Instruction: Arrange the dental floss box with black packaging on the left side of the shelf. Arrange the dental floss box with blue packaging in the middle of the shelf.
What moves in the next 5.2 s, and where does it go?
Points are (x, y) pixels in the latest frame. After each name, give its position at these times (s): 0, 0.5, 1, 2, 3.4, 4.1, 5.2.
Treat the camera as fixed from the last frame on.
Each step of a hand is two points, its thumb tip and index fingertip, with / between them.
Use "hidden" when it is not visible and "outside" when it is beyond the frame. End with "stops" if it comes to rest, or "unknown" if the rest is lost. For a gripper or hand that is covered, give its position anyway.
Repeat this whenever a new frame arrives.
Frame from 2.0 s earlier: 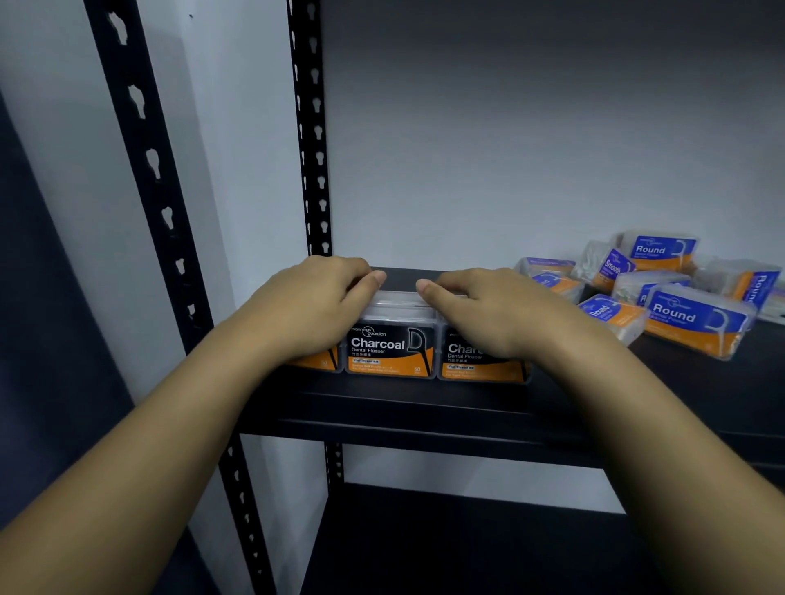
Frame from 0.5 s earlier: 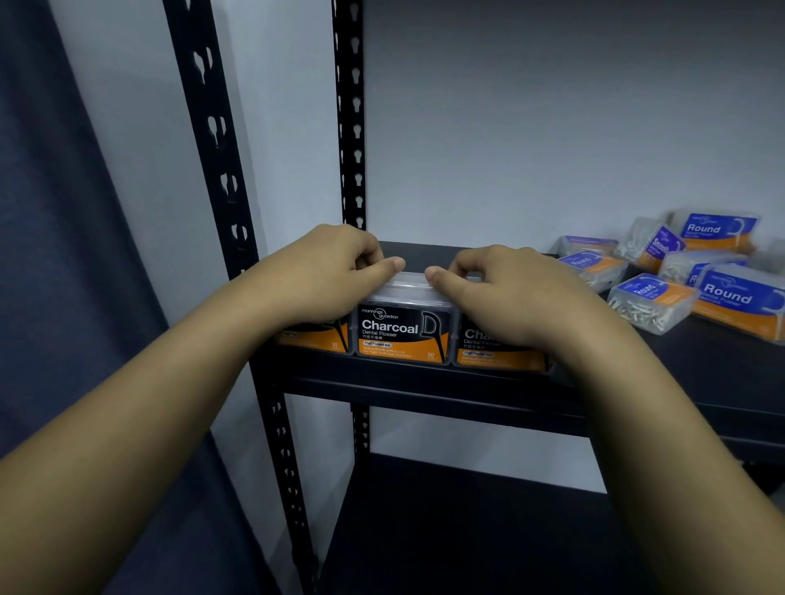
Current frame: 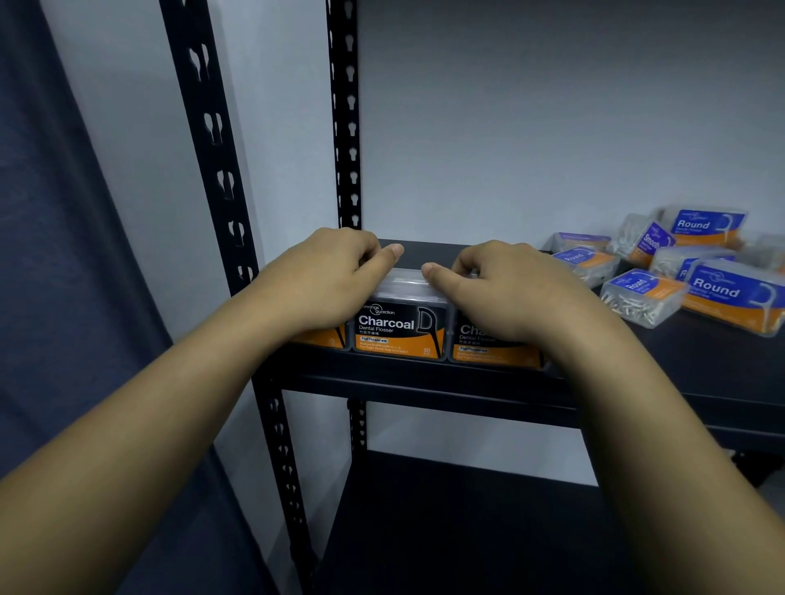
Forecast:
black Charcoal floss box: (400, 326) (400, 325) (399, 325) (397, 325) hidden (298, 311) (298, 311)
black Charcoal floss box: (495, 337) (497, 340) (501, 341) (517, 339) hidden (751, 354) (751, 354)
blue Round floss box: (643, 297) (643, 297) (643, 297) (643, 297) (654, 300) (663, 304) (652, 314)
blue Round floss box: (732, 296) (732, 296) (732, 296) (732, 296) (776, 294) outside outside
left hand: (401, 242)/(372, 281) (397, 238)/(370, 281) (395, 234)/(373, 279) (400, 256)/(386, 277) (700, 304)/(638, 275) (701, 338)/(688, 275) (725, 358)/(690, 326)
right hand: (425, 260)/(450, 292) (423, 261)/(452, 295) (424, 259)/(451, 292) (423, 259)/(447, 289) (744, 295)/(721, 250) outside/(743, 279) outside/(750, 319)

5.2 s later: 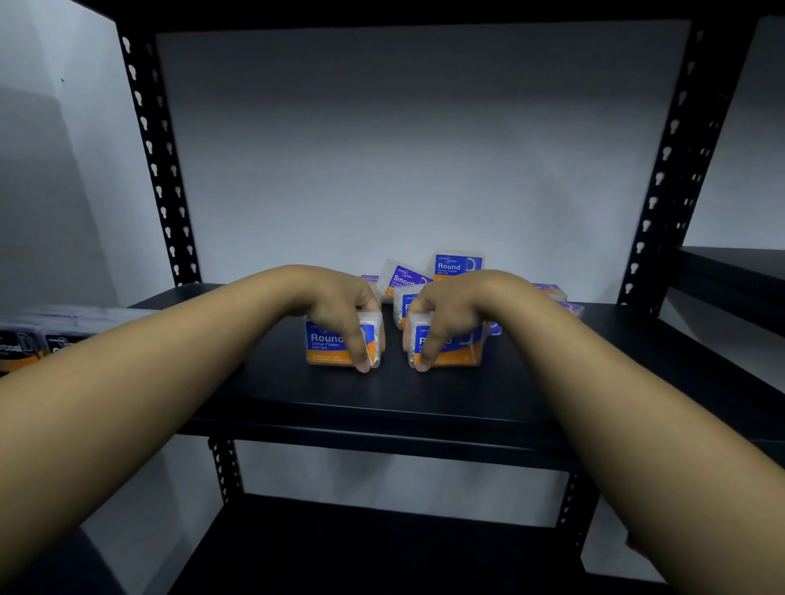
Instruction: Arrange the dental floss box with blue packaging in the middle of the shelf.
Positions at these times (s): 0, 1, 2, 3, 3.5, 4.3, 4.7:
blue Round floss box: (342, 340) (275, 362) (286, 356) (292, 364) stops
blue Round floss box: (445, 341) (356, 366) (362, 361) stops
blue Round floss box: (493, 326) (493, 326) (493, 326) (479, 304) (481, 306) (497, 310) (498, 337)
left hand: (366, 373)/(371, 349) (297, 398)/(305, 368) (295, 379)/(310, 358) (397, 294)/(396, 280) (451, 298)/(444, 269) (439, 314)/(432, 281) (424, 322)/(435, 300)
right hand: (416, 368)/(419, 341) (322, 393)/(334, 361) (322, 383)/(332, 352) (465, 285)/(473, 264) (494, 301)/(493, 259) (491, 317)/(479, 296) (495, 348)/(465, 329)

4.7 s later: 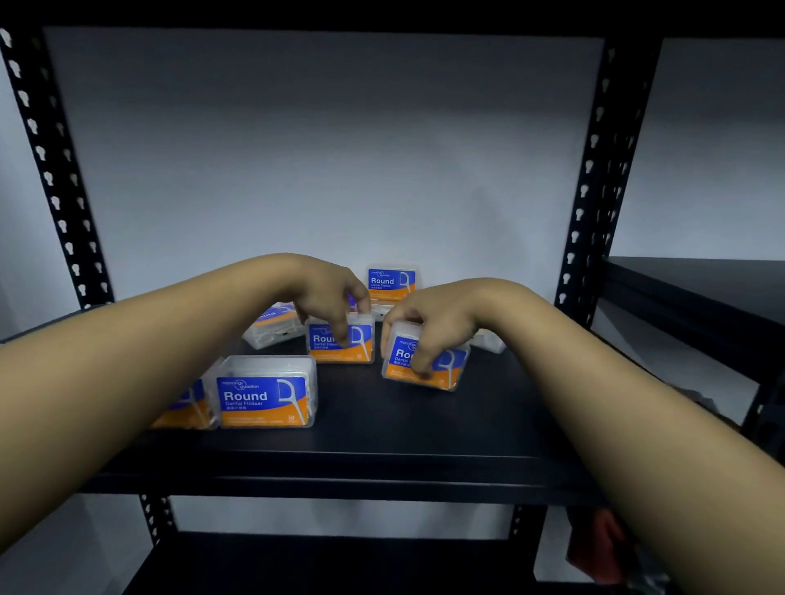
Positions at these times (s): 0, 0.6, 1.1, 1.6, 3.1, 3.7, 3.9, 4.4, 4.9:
blue Round floss box: (184, 402) (184, 402) (184, 402) (169, 396) stops
blue Round floss box: (424, 357) (417, 365) (398, 369) (367, 388) (358, 403) stops
blue Round floss box: (341, 340) (337, 343) (333, 337) (333, 337) (333, 337) (333, 338) (315, 335) (223, 343) (208, 350)
left hand: (346, 345)/(360, 319) (352, 365)/(363, 339) (261, 340)/(275, 330) (200, 407)/(235, 372) (213, 366)/(261, 317) (341, 338)/(357, 316) (318, 332)/(337, 314) (221, 346)/(244, 328) (200, 359)/(231, 342)
right hand: (415, 372)/(387, 351) (386, 391)/(389, 363) (371, 396)/(371, 368) (328, 418)/(331, 383) (276, 395)/(306, 370) (277, 393)/(308, 387) (283, 336)/(328, 365) (240, 355)/(267, 363) (233, 382)/(249, 379)

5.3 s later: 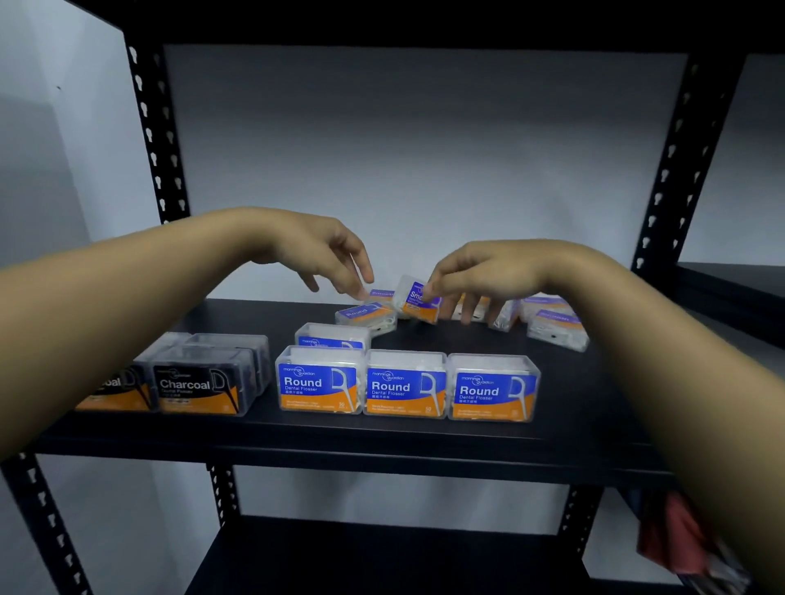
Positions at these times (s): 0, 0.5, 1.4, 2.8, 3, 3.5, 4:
blue Round floss box: (472, 284) (472, 284) (470, 285) (340, 278) (321, 289) (293, 322) (292, 322)
blue Round floss box: (365, 319) (365, 319) (365, 319) (365, 319) (365, 319) (365, 318) (359, 303)
left hand: (360, 294)/(370, 284) (437, 279)/(428, 266) (482, 287)/(482, 262) (357, 277)/(360, 260) (342, 284)/(343, 269) (306, 323)/(316, 307) (303, 334)/(315, 322)
right hand: (429, 289)/(430, 303) (497, 283)/(508, 285) (510, 296)/(508, 287) (404, 287)/(398, 271) (385, 303)/(371, 282) (368, 327)/(343, 307) (355, 323)/(337, 298)

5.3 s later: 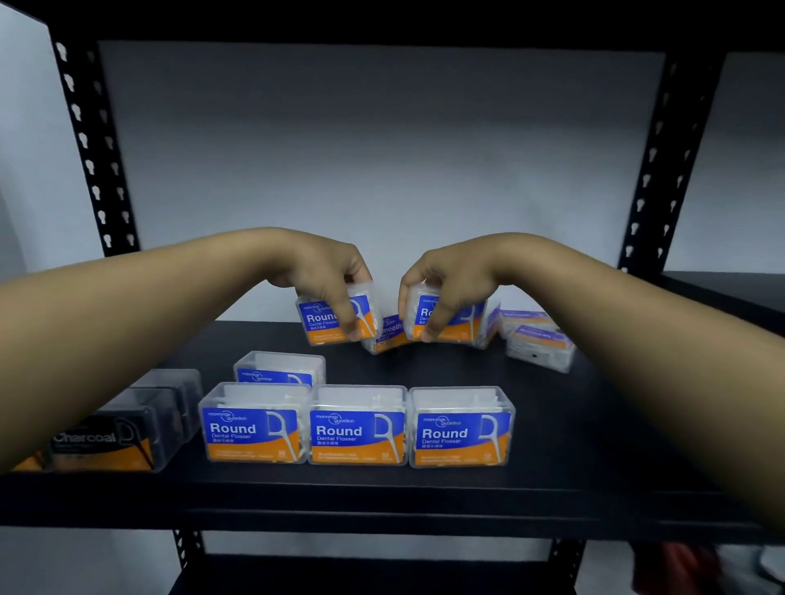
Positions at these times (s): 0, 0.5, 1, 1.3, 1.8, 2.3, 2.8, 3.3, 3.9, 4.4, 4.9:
blue Round floss box: (461, 431) (461, 431) (461, 431) (461, 431) (461, 431) (461, 431) (461, 431) (461, 431) (461, 431) (461, 431) (451, 444)
blue Round floss box: (337, 315) (363, 357) (366, 364) (365, 364) (369, 364) (369, 363) (365, 362) (370, 365) (368, 371) stops
blue Round floss box: (445, 317) (453, 359) (448, 367) (445, 368) (443, 370) (440, 364) (444, 366) (444, 366) (452, 374) (452, 382) hidden
left hand: (355, 333)/(368, 318) (378, 375)/(389, 361) (351, 372)/(377, 344) (322, 370)/(348, 334) (282, 374)/(313, 352) (322, 374)/(334, 351) (331, 373)/(342, 352) (315, 369)/(333, 348) (316, 370)/(334, 358) (318, 358)/(332, 371) (334, 363)/(321, 385)
right hand: (426, 335)/(406, 315) (436, 376)/(421, 359) (425, 386)/(406, 371) (423, 385)/(405, 366) (391, 368)/(381, 345) (418, 371)/(408, 346) (391, 359)/(380, 332) (399, 356)/(393, 340) (402, 369)/(393, 356) (396, 364)/(388, 371) (360, 369)/(389, 391)

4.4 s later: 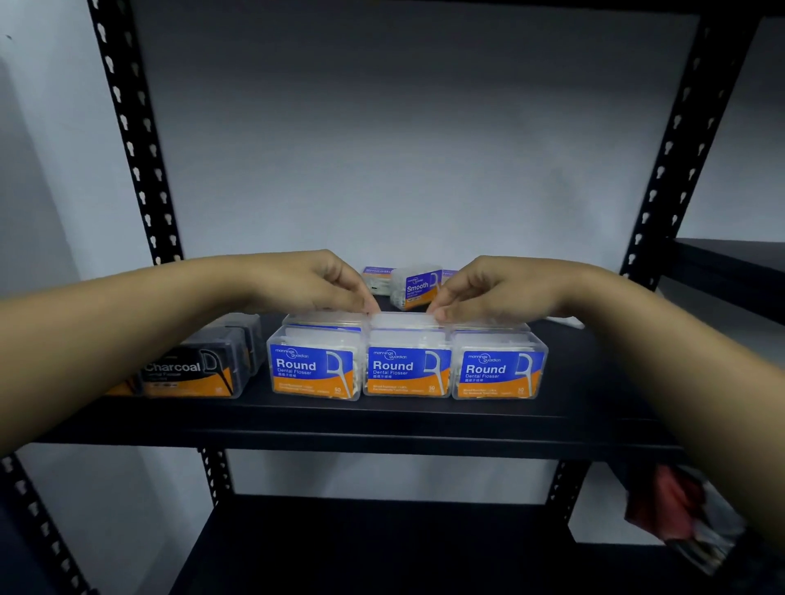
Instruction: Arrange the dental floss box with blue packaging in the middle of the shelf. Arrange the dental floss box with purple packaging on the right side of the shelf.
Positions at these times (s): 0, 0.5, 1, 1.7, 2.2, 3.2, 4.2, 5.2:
blue Round floss box: (498, 368) (495, 374) (494, 381) (492, 389) (497, 380) stops
left hand: (367, 305)/(378, 318) (386, 307)/(370, 329) (389, 306)/(373, 324) (395, 309)/(369, 329) (282, 245)/(276, 268) (93, 385)/(159, 333) (380, 265)/(367, 263) (438, 304)/(423, 269)
right hand: (439, 311)/(428, 318) (411, 312)/(431, 335) (414, 310)/(444, 343) (414, 315)/(438, 343) (339, 302)/(359, 298) (141, 384)/(213, 332) (406, 261)/(427, 258) (555, 309)/(562, 293)

